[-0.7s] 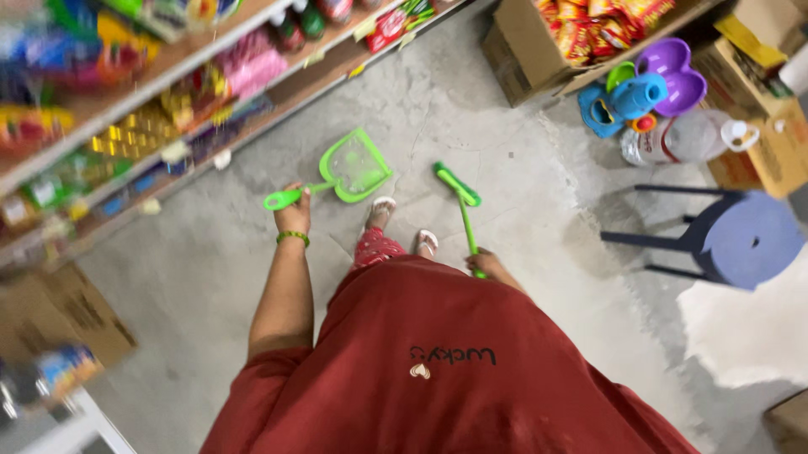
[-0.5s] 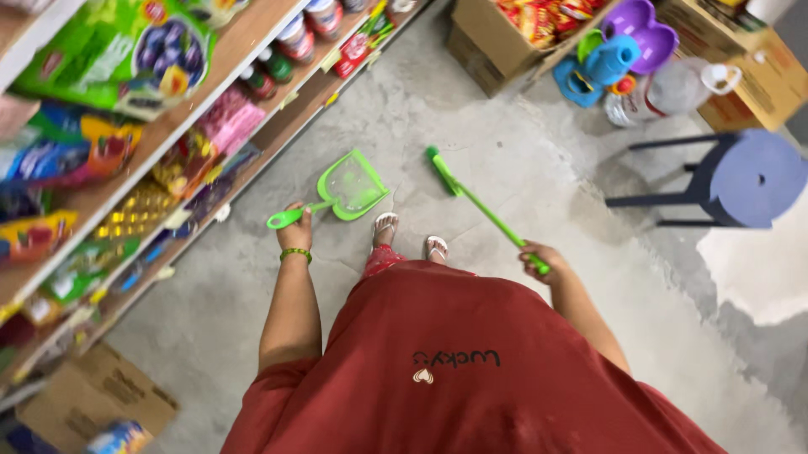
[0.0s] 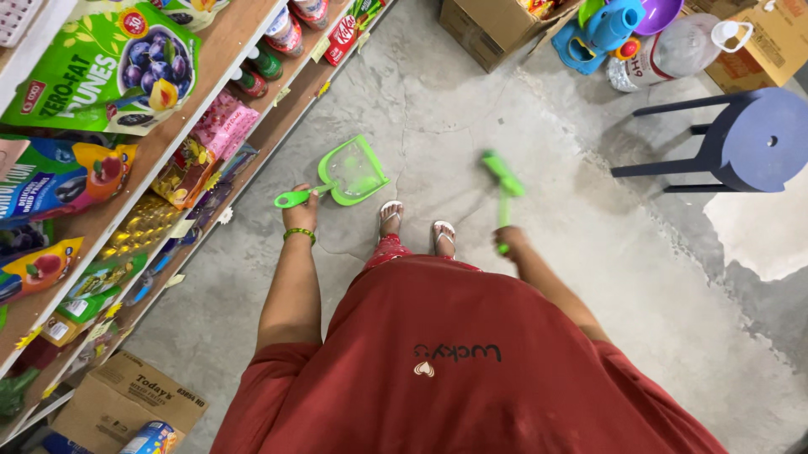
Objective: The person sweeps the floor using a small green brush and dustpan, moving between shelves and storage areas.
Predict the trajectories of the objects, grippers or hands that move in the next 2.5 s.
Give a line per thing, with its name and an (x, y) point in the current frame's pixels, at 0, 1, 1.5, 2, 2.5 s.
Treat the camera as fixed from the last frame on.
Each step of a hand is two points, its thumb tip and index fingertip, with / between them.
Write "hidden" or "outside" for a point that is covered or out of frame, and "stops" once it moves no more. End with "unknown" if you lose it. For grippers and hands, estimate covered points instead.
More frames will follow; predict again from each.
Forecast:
green long-handled dustpan: (348, 174) (343, 164) (383, 166) (489, 244) (510, 318)
small green broom: (504, 195) (457, 177) (413, 192) (499, 339) outside
left hand: (317, 190)/(307, 184) (321, 183)/(315, 178) (369, 186)/(364, 178) (447, 238)/(450, 225) (506, 277)/(512, 269)
right hand: (492, 233)/(490, 230) (448, 222)/(448, 219) (448, 265)/(447, 250) (448, 389)/(449, 384) outside

